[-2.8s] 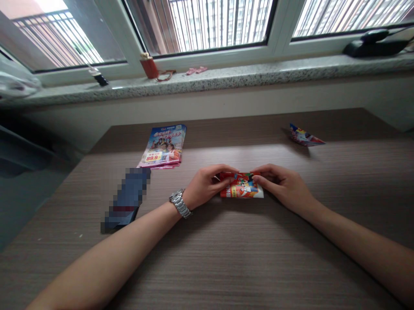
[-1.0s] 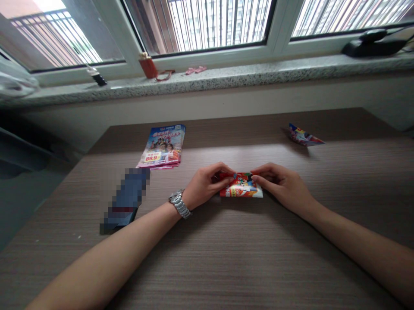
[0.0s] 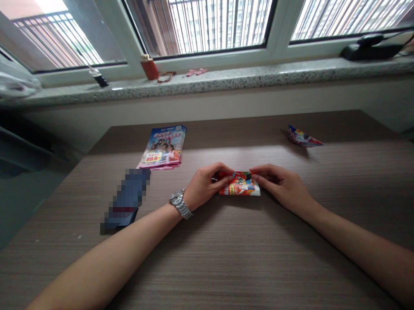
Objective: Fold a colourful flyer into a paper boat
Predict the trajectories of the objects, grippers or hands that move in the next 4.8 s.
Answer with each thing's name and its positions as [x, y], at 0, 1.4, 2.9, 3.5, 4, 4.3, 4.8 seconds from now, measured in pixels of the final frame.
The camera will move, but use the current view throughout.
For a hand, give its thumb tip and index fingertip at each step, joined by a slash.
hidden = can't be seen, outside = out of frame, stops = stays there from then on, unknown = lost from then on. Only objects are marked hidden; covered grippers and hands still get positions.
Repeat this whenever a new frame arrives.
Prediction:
left hand: [232, 179]/[233, 175] [231, 179]/[233, 177] [232, 180]/[234, 178] [232, 184]/[241, 179] [232, 185]/[242, 179] [233, 187]/[243, 183] [234, 188]/[246, 183]

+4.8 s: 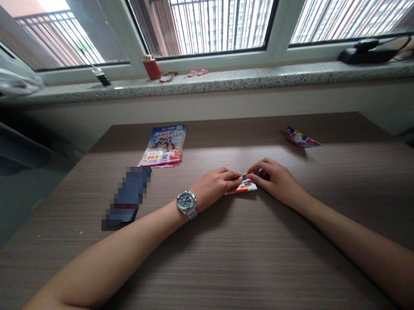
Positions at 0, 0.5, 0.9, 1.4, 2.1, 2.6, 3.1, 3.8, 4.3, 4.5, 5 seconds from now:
red folded flyer: [242, 185] [240, 186] [240, 186] [239, 187] [240, 187] [239, 188] [239, 187] [234, 185] stops
left hand: [234, 187]/[245, 182] [234, 187]/[245, 182] [233, 187]/[244, 182] [232, 186]/[244, 181] [229, 186]/[244, 181] [231, 187]/[244, 182] [229, 187]/[244, 181] [227, 211]/[242, 193] [209, 206]/[224, 195] [209, 205]/[222, 195] [220, 214]/[231, 196]
right hand: [250, 175]/[249, 175] [258, 198]/[244, 188] [259, 204]/[246, 191] [258, 209]/[245, 191] [258, 211]/[244, 194] [256, 205]/[243, 183] [250, 220]/[244, 181] [250, 224]/[243, 182] [250, 224]/[243, 182] unknown

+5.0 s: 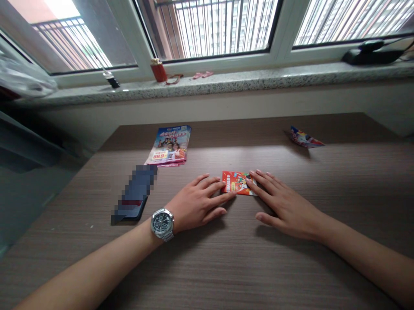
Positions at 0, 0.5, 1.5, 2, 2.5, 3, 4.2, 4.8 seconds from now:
red folded flyer: [238, 183] [235, 177] [239, 184] [239, 185] [243, 189] [246, 191] [248, 193] [253, 197]
left hand: [224, 211]/[235, 194] [234, 199]/[235, 178] [232, 190]/[239, 181] [225, 183]/[231, 178] [229, 190]/[238, 183] [241, 209]/[249, 195] [242, 193]/[234, 181] [241, 193]/[240, 180]
right hand: [256, 216]/[247, 182] [261, 216]/[246, 194] [265, 197]/[253, 187] [264, 197]/[252, 188] [265, 190]/[260, 179] [264, 190]/[258, 177] [258, 196]/[253, 190] [261, 194]/[254, 186]

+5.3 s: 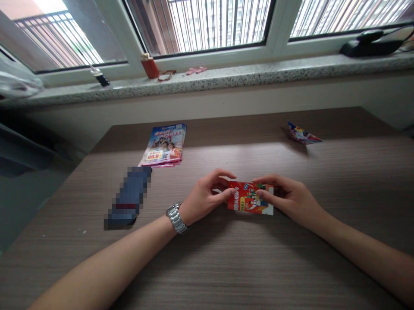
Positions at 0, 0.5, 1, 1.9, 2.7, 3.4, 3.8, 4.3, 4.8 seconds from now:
red folded flyer: [250, 198] [250, 197] [249, 198] [250, 206] [247, 188] stops
left hand: [236, 192]/[235, 180] [236, 191]/[234, 181] [236, 191]/[234, 184] [236, 195]/[239, 188] [234, 183]/[235, 182] [229, 176]/[236, 177] [229, 176]/[228, 182] stops
right hand: [258, 193]/[253, 186] [258, 193]/[252, 186] [258, 193]/[252, 186] [247, 193]/[243, 196] [250, 175]/[249, 181] stops

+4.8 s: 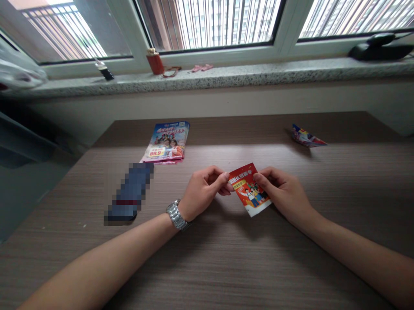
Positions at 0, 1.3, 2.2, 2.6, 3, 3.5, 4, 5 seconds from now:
red folded flyer: [250, 189] [242, 188] [245, 185] [244, 185] [247, 180] [245, 180] [243, 180] [245, 176]
left hand: [232, 176]/[229, 182] [233, 177]/[230, 180] [235, 181]/[233, 181] [238, 183]/[231, 186] [238, 185]/[238, 184] [237, 184]/[233, 188] [235, 179]/[233, 188] [237, 186]/[237, 188]

